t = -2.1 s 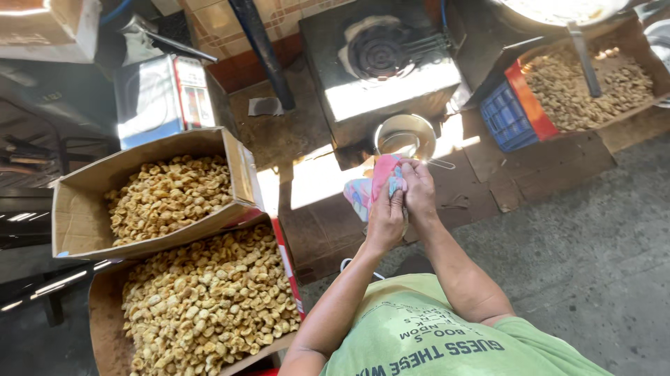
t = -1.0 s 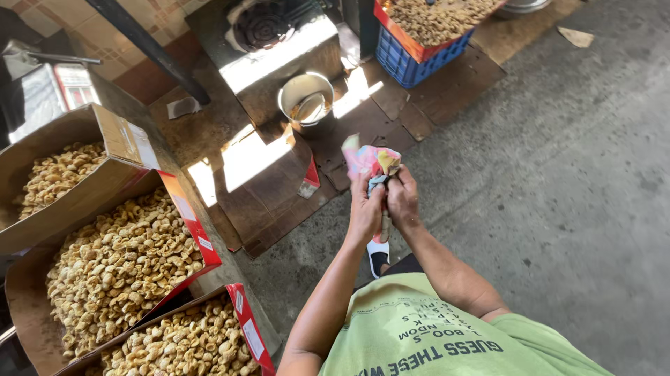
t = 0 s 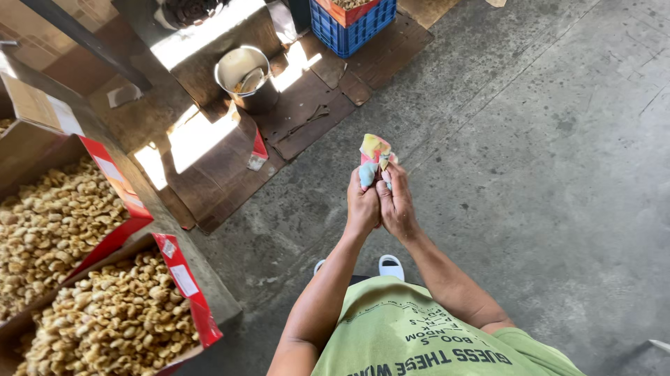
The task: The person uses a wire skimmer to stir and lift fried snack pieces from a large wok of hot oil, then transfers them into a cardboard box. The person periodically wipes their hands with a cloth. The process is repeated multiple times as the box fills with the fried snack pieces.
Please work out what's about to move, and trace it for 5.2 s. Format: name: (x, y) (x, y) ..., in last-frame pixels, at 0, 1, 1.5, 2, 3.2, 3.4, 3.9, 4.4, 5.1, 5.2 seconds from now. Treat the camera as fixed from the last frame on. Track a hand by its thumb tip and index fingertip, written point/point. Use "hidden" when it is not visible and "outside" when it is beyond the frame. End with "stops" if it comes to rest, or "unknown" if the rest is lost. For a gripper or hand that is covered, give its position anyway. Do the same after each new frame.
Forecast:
pink multicolored cloth: (375, 160) (380, 299) outside outside (447, 310) (447, 294) (438, 267) (422, 253) (339, 158) (325, 150)
left hand: (376, 181)/(376, 166) (355, 261)/(361, 259) (352, 349)/(325, 332) (360, 330)/(340, 312) (385, 248)/(385, 236) (396, 251)/(394, 238) (408, 238)/(390, 222) (431, 237)/(395, 218) (338, 171)/(330, 150) (340, 166)/(320, 144)
right hand: (384, 185)/(386, 169) (371, 238)/(368, 248) (342, 300)/(336, 305) (358, 324)/(348, 313) (418, 268)/(406, 243) (408, 246)/(400, 239) (421, 244)/(392, 229) (400, 213)/(389, 211) (344, 156)/(337, 152) (336, 149)/(330, 148)

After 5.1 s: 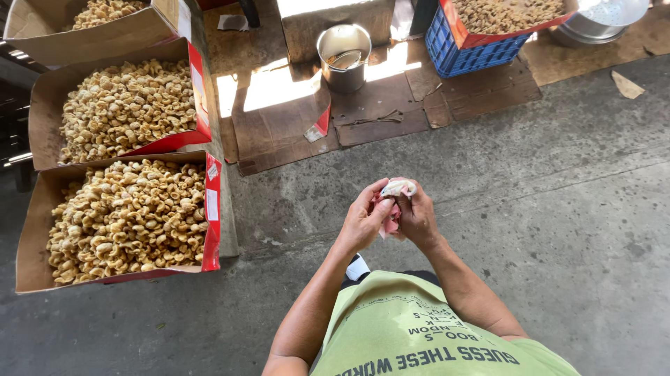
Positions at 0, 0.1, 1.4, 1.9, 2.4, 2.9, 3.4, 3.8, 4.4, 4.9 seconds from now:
pink multicolored cloth: (395, 201) (386, 187) outside outside outside outside stops
left hand: (385, 204)/(386, 181) (388, 200)/(381, 172) (260, 20)/(244, 6) outside outside outside outside outside outside outside
right hand: (397, 193)/(392, 186) (392, 182)/(387, 179) (275, 22)/(269, 14) outside outside outside outside (354, 5)/(357, 1) (480, 38)/(485, 43) (508, 4)/(518, 6)

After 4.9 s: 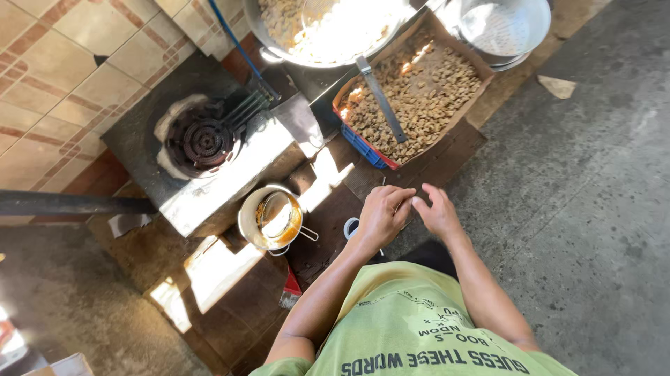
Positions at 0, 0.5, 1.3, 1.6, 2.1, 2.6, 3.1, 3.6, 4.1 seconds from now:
long-handled wire skimmer: (362, 65) (362, 65) (374, 49) (381, 44) (408, 27) (410, 3) outside outside outside
left hand: (410, 205)/(412, 196) (399, 132)/(397, 125) (417, 97)/(412, 92) (442, 95)/(435, 90) (479, 64)/(471, 62) (498, 0)/outside outside outside outside
right hand: (415, 204)/(424, 188) (379, 111)/(395, 98) (409, 63)/(403, 57) (416, 51)/(408, 43) (442, 28)/(433, 23) (440, 5)/(433, 3) outside outside outside

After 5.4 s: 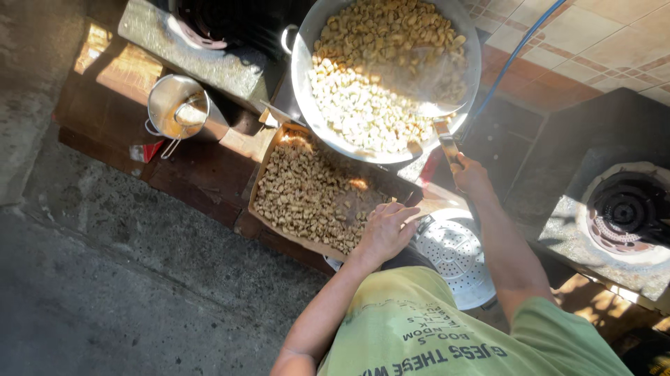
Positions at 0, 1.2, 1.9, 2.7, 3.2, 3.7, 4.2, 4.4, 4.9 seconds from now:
long-handled wire skimmer: (441, 126) (394, 122) (417, 140) (421, 85) (420, 78) (384, 85) (378, 106) (379, 136) (380, 150)
left hand: (415, 226)/(415, 212) (415, 218)/(413, 202) (404, 229)/(405, 214) (420, 203)/(423, 189) (417, 191)/(417, 177) (407, 195)/(405, 181) (388, 224)/(385, 206) (373, 230)/(370, 213) (371, 242)/(371, 222)
right hand: (454, 167)/(461, 154) (426, 154)/(426, 139) (451, 179)/(452, 161) (438, 135)/(444, 125) (436, 116)/(440, 106) (416, 120)/(419, 112) (410, 146)/(409, 137) (405, 168)/(400, 154) (408, 186)/(413, 171)

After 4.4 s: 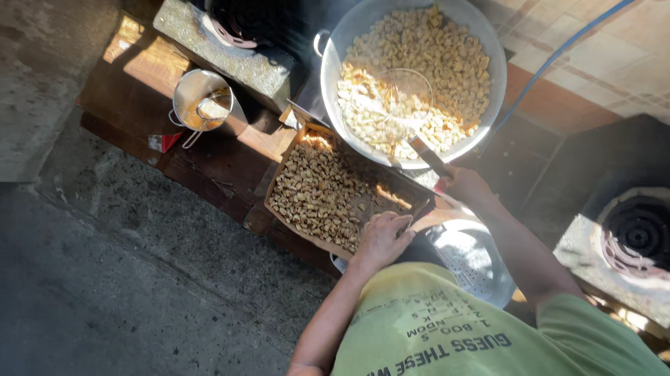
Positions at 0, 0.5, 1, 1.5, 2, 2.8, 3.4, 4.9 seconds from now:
long-handled wire skimmer: (415, 141) (413, 156) (428, 167) (455, 130) (462, 94) (431, 136) (449, 86) (442, 116)
left hand: (411, 231)/(407, 214) (407, 243)/(407, 224) (411, 251)/(413, 234) (423, 233)/(420, 215) (429, 234)/(425, 218) (426, 240)/(420, 221) (426, 231)/(420, 212) (431, 228)/(426, 208)
right hand: (438, 176)/(434, 161) (438, 193)/(443, 179) (445, 205)/(457, 193) (480, 189)/(488, 180) (478, 140)/(486, 132) (462, 188)/(465, 184) (489, 133)/(500, 126) (461, 152)/(467, 153)

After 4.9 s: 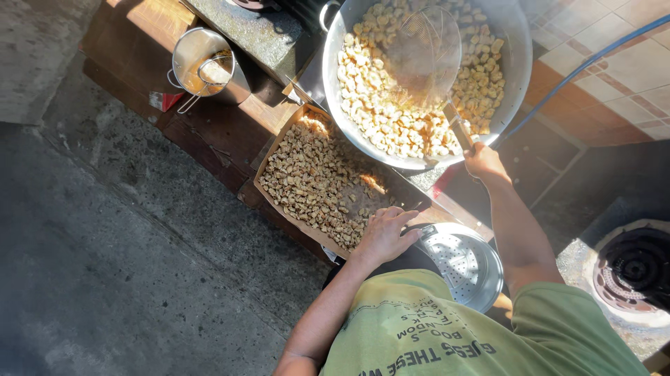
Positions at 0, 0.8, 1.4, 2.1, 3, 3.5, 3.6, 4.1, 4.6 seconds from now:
long-handled wire skimmer: (449, 110) (458, 134) (408, 113) (432, 118) (382, 116) (371, 87) (371, 97) (403, 104) (368, 121)
left hand: (419, 234)/(416, 211) (413, 243)/(416, 223) (336, 226)/(341, 210) (382, 229)/(382, 203) (322, 181)/(330, 151) (314, 166)/(317, 129) (317, 170)/(321, 133) (335, 175)/(347, 160) (294, 146)/(316, 130)
right hand: (464, 151)/(470, 153) (439, 179)/(445, 181) (395, 168)/(405, 163) (420, 163)/(425, 164) (348, 150)/(352, 153) (337, 123)/(343, 128) (340, 128)/(340, 135) (357, 140)/(372, 141) (325, 130)/(332, 135)

